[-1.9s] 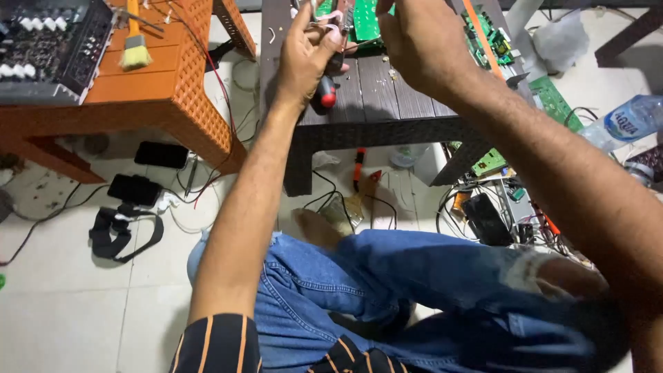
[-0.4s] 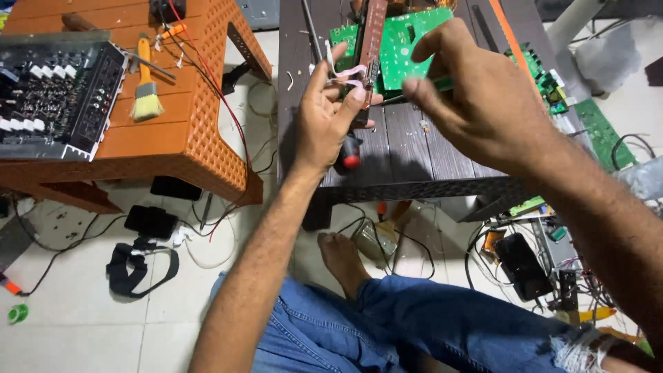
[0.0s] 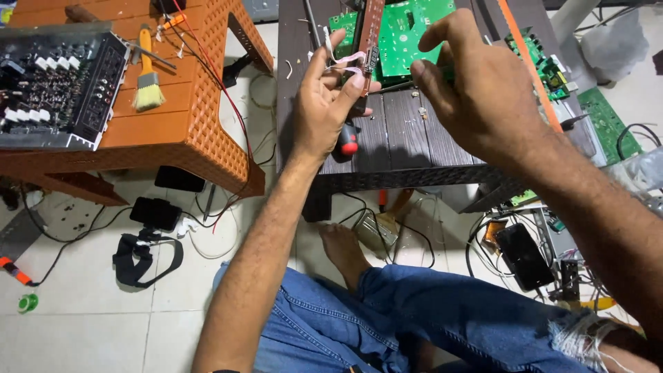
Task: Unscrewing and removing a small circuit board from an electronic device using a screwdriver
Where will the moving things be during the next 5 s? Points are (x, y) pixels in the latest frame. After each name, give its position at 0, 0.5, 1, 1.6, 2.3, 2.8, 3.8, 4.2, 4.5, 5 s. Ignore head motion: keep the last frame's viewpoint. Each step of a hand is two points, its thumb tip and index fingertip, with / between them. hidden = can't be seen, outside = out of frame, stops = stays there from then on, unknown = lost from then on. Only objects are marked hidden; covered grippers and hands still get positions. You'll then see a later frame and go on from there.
brown circuit board on black panel with ribbon cables: (367, 39) (370, 43) (370, 34) (360, 23) (386, 44) (391, 44) (374, 27) stops
green-handled screwdriver: (435, 76) (431, 78) (441, 82) (425, 94) (432, 98) (434, 100) (426, 93) (446, 79) (435, 85) (445, 94)
left hand: (360, 80)/(338, 32) (362, 83)/(339, 34) (364, 86)/(338, 34) (366, 94)/(332, 39) (377, 101)/(356, 47) (378, 100)/(358, 47) (360, 82)/(348, 40) stops
right hand: (421, 69)/(435, 44) (424, 78)/(427, 49) (422, 76)/(429, 63) (419, 110)/(423, 78) (427, 109)/(430, 89) (425, 110)/(429, 91) (415, 100)/(429, 95) (435, 87)/(446, 75) (423, 98)/(424, 83) (419, 84)/(432, 100)

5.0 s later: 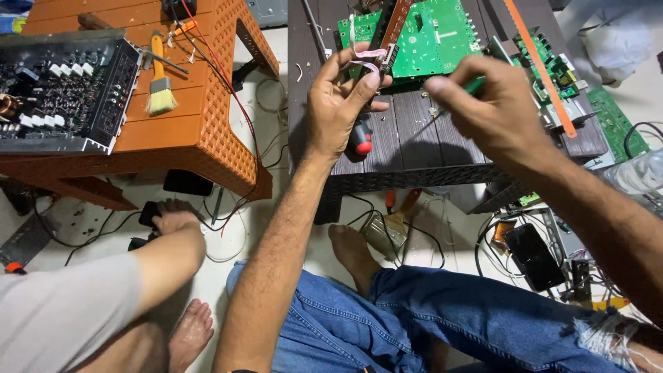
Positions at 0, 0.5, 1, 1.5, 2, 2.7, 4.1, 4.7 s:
brown circuit board on black panel with ribbon cables: (392, 33) (413, 25) (389, 32) (383, 34) (391, 40) (390, 41) (397, 20) (400, 21)
green-handled screwdriver: (461, 95) (410, 103) (427, 114) (447, 104) (453, 72) (446, 75) hidden hidden
left hand: (375, 82)/(365, 45) (385, 86)/(373, 43) (362, 75)/(361, 49) (355, 85)/(356, 48) (365, 88)/(364, 42) (366, 85)/(366, 41) (378, 82)/(377, 52) (377, 84)/(375, 52)
right hand: (435, 86)/(448, 101) (386, 95)/(394, 108) (409, 121)/(421, 129) (425, 103)/(437, 120) (438, 80)/(436, 70) (431, 85)/(429, 73) (429, 86)/(429, 75) (441, 78)/(438, 38)

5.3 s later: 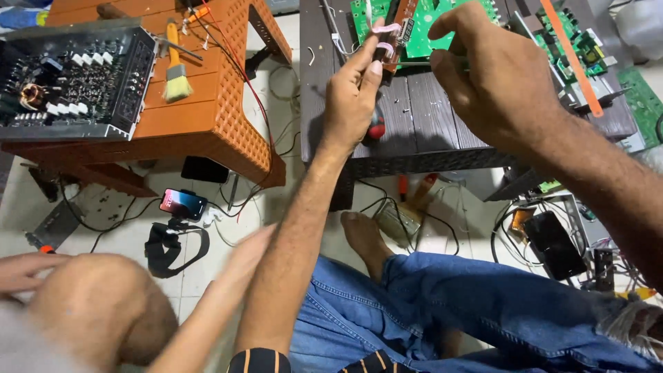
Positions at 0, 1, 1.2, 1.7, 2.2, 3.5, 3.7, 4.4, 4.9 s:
green-handled screwdriver: (440, 61) (438, 67) (434, 65) (452, 62) (446, 59) (459, 57) (456, 56) (453, 68) (466, 85)
right hand: (441, 56)/(444, 32) (422, 63)/(432, 64) (435, 76)/(430, 39) (445, 57)/(449, 17) (442, 64)/(449, 24) (438, 50)/(452, 7) (437, 51)/(459, 34) (441, 64)/(444, 27) (449, 83)/(458, 84)

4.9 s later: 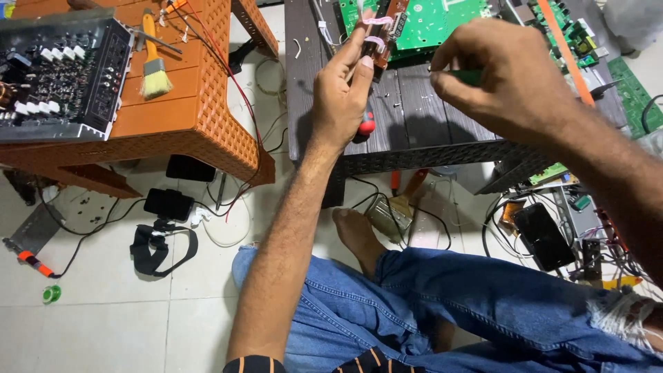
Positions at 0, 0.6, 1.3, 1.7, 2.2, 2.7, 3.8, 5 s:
brown circuit board on black panel with ribbon cables: (390, 26) (389, 23) (397, 18) (430, 40) (424, 32) (418, 40) (417, 48) (412, 68)
green-handled screwdriver: (458, 76) (462, 70) (499, 30) (474, 50) (477, 45) outside outside outside
left hand: (368, 66)/(362, 21) (368, 65)/(361, 19) (367, 70)/(363, 22) (373, 79)/(381, 30) (391, 80)/(369, 13) (385, 82)/(368, 19) (391, 82)/(376, 25) (389, 87)/(386, 34)
right hand: (441, 73)/(450, 75) (445, 65)/(458, 69) (484, 19)/(490, 34) (470, 27)/(472, 32) (470, 16)/(476, 22) outside outside (520, 1)/(521, 14)

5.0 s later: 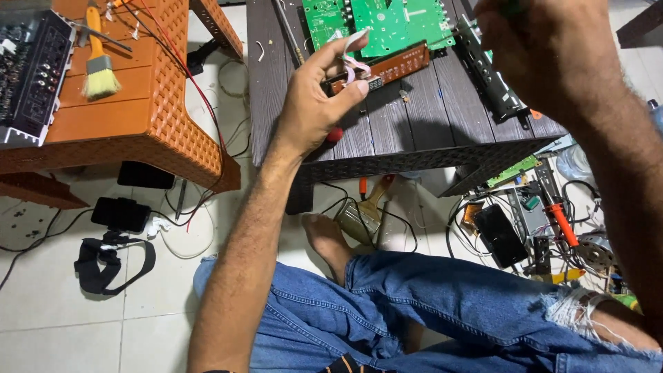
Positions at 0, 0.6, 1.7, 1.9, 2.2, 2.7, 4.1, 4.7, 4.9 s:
brown circuit board on black panel with ribbon cables: (385, 70) (392, 84) (397, 83) (396, 82) (396, 85) (397, 81) stops
green-handled screwdriver: (502, 8) (494, 40) (469, 47) (465, 46) (476, 44) (486, 42) (478, 37) (469, 45) (479, 43)
left hand: (363, 90)/(360, 36) (371, 90)/(374, 58) stops
right hand: (486, 8)/(487, 22) (490, 37)/(490, 36) (496, 36)/(501, 59) (488, 33)/(500, 56) (485, 37)/(503, 55) (490, 43)/(500, 60) (502, 34)/(504, 50) (487, 31)/(498, 58) (503, 26)/(506, 51)

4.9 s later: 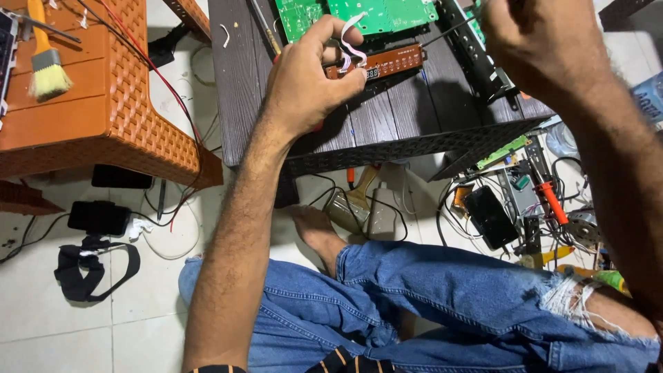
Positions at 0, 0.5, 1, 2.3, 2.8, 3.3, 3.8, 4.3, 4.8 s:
green-handled screwdriver: (466, 20) (445, 80) (444, 104) (442, 108) stops
left hand: (355, 76)/(356, 44) (355, 76)/(355, 45) (359, 78)/(358, 45) (356, 78)/(356, 45) (360, 80)/(356, 39) (364, 85)/(359, 35) (367, 97)/(367, 42) (366, 94)/(366, 40) (361, 95)/(362, 37)
right hand: (491, 1)/(495, 28) (447, 45)/(448, 42) (432, 42)/(439, 45) (435, 50)/(441, 48) (438, 48)/(440, 51) (438, 53)/(441, 52) (446, 53)/(448, 51) (441, 49)/(451, 57) (442, 47)/(444, 51)

